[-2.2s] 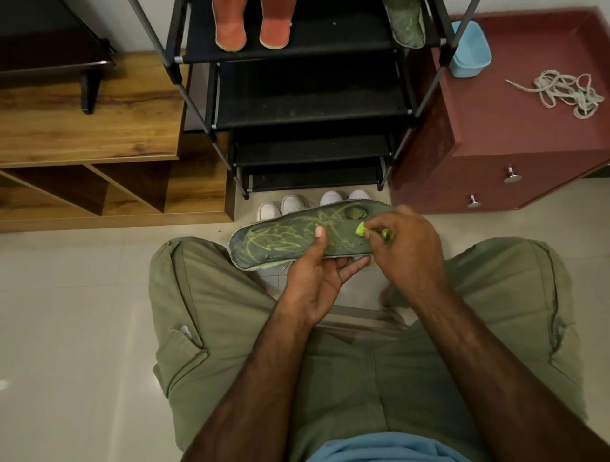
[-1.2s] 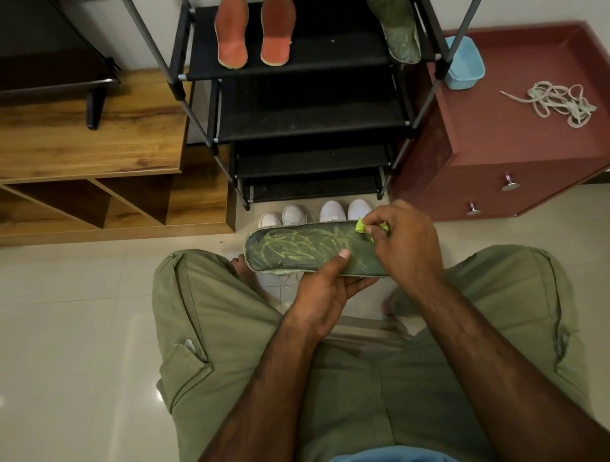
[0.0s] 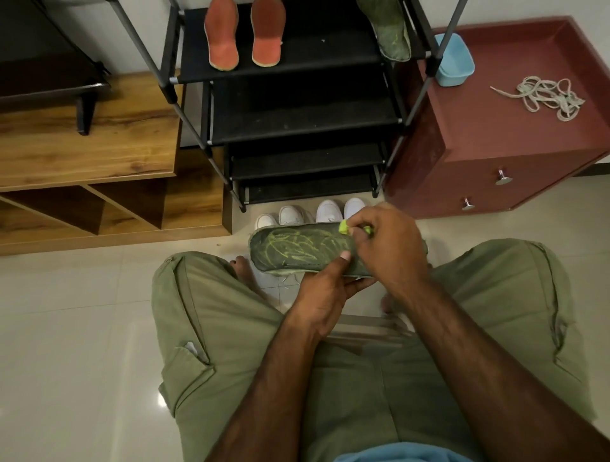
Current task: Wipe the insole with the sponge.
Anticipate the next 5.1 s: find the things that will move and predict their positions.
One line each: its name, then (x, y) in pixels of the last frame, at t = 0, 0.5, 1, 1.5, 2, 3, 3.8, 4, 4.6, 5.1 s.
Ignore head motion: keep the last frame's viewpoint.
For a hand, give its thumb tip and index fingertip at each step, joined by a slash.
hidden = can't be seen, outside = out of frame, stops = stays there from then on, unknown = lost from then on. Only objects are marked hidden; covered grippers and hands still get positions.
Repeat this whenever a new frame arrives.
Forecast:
small lime-green sponge: (346, 228) (348, 230) (359, 227) (346, 227) (339, 229) (357, 229) (346, 226) (350, 218) (348, 220) (357, 217)
left hand: (350, 254)/(357, 242) (350, 253)/(355, 241) (348, 252)/(354, 242) (348, 253)/(356, 247) (349, 253)/(359, 249) (334, 245)/(344, 235) (332, 244)/(339, 232) (332, 244)/(343, 233) stops
right hand: (353, 226)/(346, 223) (356, 232)/(348, 227) (367, 227)/(359, 223) (353, 228)/(345, 224) (349, 229)/(340, 225) (359, 231)/(367, 235) (350, 228)/(345, 218) (357, 218)/(351, 211) (352, 221)/(347, 216) (361, 215)/(358, 211)

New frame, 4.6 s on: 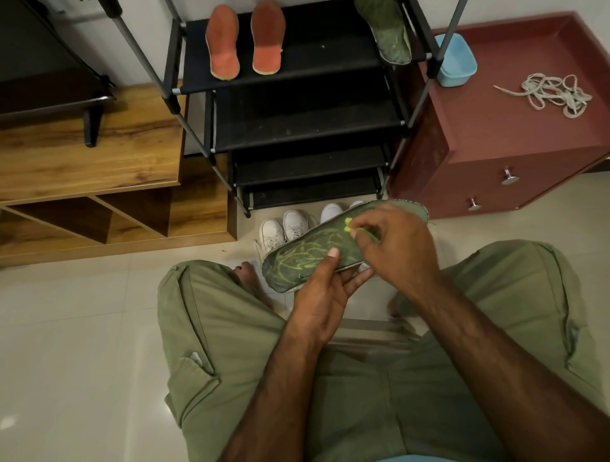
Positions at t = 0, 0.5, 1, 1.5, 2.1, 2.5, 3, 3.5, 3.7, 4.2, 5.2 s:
small lime-green sponge: (350, 227) (359, 223) (342, 228) (336, 234) (345, 243) (348, 241) (367, 235) (372, 236) (361, 240) (347, 248) (357, 236)
left hand: (336, 251)/(347, 239) (336, 251)/(347, 238) (333, 251)/(345, 237) (331, 252)/(341, 238) (325, 251)/(333, 240) (323, 250)/(330, 237) (325, 250)/(331, 240) (324, 248)/(329, 239) (328, 250)/(334, 239) (326, 249)/(332, 241) (329, 251)/(337, 239)
right hand: (354, 228)/(349, 223) (363, 221)/(359, 217) (345, 228)/(342, 224) (338, 235)/(334, 230) (354, 245)/(345, 240) (360, 245)/(346, 241) (379, 245)/(367, 239) (374, 239)/(374, 223) (368, 241)/(359, 232) (361, 255)/(348, 241) (367, 234)/(357, 230)

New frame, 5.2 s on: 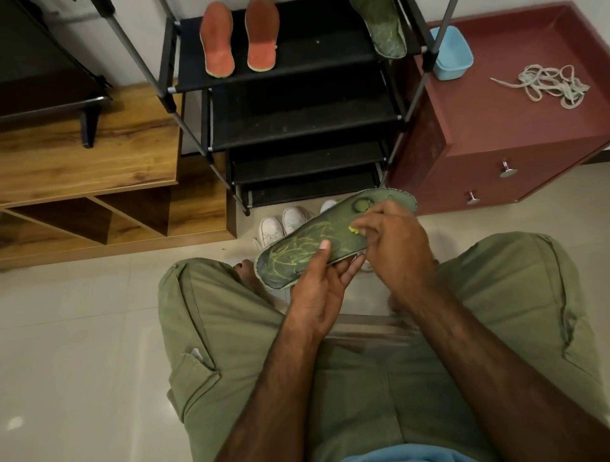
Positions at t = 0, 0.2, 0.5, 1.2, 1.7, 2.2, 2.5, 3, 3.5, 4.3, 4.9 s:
green insole: (335, 233) (331, 236) (331, 232) (336, 235) (332, 233) (334, 228) (361, 215) (347, 232) (351, 242) (342, 256) (342, 256)
small lime-green sponge: (355, 230) (339, 238) (336, 235) (349, 220) (360, 230) (363, 228) (389, 216) (377, 230) (371, 219) (340, 238) (341, 242)
left hand: (327, 246)/(336, 233) (326, 245)/(338, 235) (327, 243)/(338, 234) (328, 246)/(338, 233) (322, 244)/(331, 234) (329, 242)/(337, 232) (278, 235)/(324, 221) (289, 237)/(341, 233) (307, 247)/(352, 245) (323, 253)/(351, 247) (315, 254)/(349, 245)
right hand: (365, 228)/(355, 224) (349, 238)/(339, 235) (344, 233)/(334, 230) (347, 222)/(335, 220) (356, 232)/(347, 229) (364, 227)/(359, 221) (391, 219)/(387, 211) (381, 234)/(376, 228) (369, 219)/(367, 204) (346, 240)/(338, 226) (349, 243)/(339, 230)

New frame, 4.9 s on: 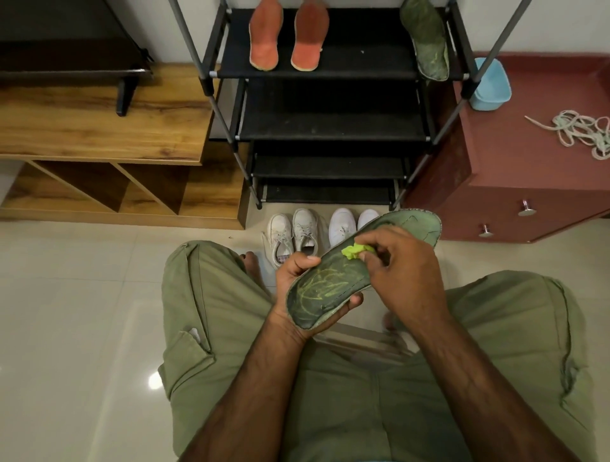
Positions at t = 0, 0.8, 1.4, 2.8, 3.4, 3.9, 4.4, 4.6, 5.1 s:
green insole: (355, 265) (346, 272) (355, 271) (359, 259) (363, 260) (366, 254) (365, 257) (366, 253) (359, 245)
small lime-green sponge: (356, 251) (343, 252) (358, 245) (332, 261) (373, 236) (377, 237) (378, 250) (386, 241) (356, 257)
left hand: (329, 258)/(363, 255) (326, 258)/(361, 259) (331, 257)/(365, 260) (324, 241)/(368, 255) (336, 256)/(366, 255) (326, 244)/(367, 252) (333, 259)/(369, 256) stops
right hand: (363, 253)/(356, 238) (350, 254)/(345, 242) (364, 245)/(359, 234) (336, 263)/(336, 255) (375, 238)/(375, 230) (381, 246)/(389, 245) (374, 252)/(373, 239) (382, 241)/(381, 230) (352, 259)/(350, 249)

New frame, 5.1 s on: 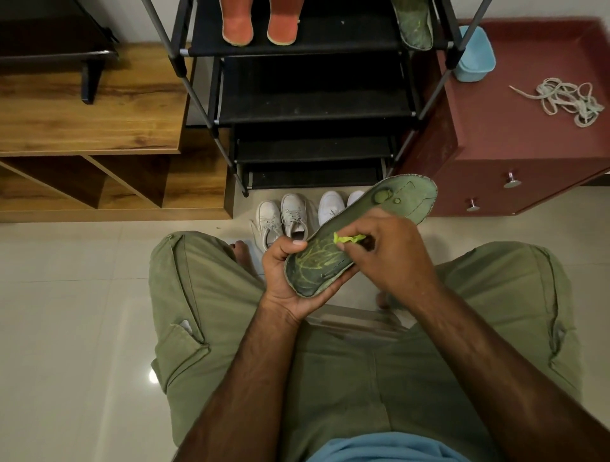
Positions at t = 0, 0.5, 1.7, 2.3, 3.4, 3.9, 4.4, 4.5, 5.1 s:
green insole: (348, 225) (344, 234) (346, 223) (348, 227) (360, 207) (358, 208) (359, 214) stops
small lime-green sponge: (346, 238) (356, 226) (362, 234) (368, 217) (329, 229) (321, 237) (329, 240) (326, 245) (317, 249)
left hand: (321, 242)/(355, 232) (315, 245)/(355, 231) (303, 244)/(344, 224) (310, 240)/(347, 225) (311, 236)/(343, 237) (316, 237)/(344, 237) (318, 238)/(347, 241) (317, 238)/(347, 240) (316, 236)/(342, 241)
right hand: (341, 240)/(339, 230) (349, 226)/(349, 217) (365, 235)/(354, 229) (365, 218)/(360, 210) (322, 227)/(324, 221) (315, 233)/(318, 227) (324, 240)/(326, 234) (321, 243)/(324, 235) (312, 250)/(313, 241)

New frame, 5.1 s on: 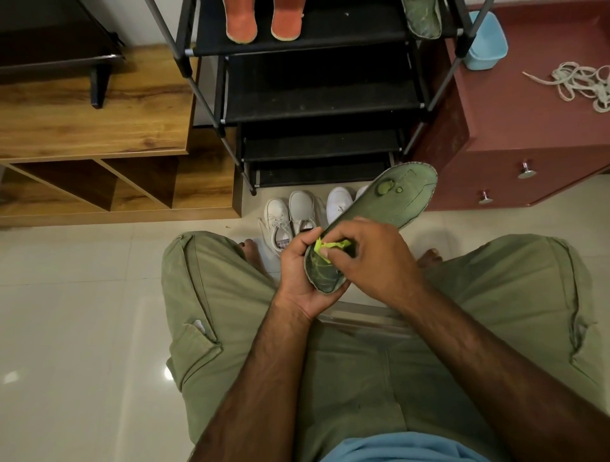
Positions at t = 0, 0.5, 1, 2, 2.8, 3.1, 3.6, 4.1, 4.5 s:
green insole: (368, 211) (369, 206) (368, 201) (356, 234) (358, 219) (361, 218) (354, 219) (359, 217) (360, 212)
small lime-green sponge: (327, 247) (331, 236) (340, 230) (364, 219) (337, 253) (334, 256) (337, 246) (349, 236) (321, 244)
left hand: (325, 233)/(352, 238) (325, 232)/(353, 236) (326, 233)/(355, 234) (331, 241)/(359, 229) (325, 246)/(350, 235) (324, 246)/(351, 238) (320, 243)/(348, 235) (324, 240)/(354, 232) (321, 232)/(354, 237)
right hand: (322, 247)/(323, 238) (325, 236)/(327, 228) (334, 232)/(337, 225) (361, 228)/(366, 214) (345, 256)/(337, 252) (339, 261)/(333, 255) (342, 248)/(336, 243) (353, 239)/(347, 232) (327, 249)/(322, 241)

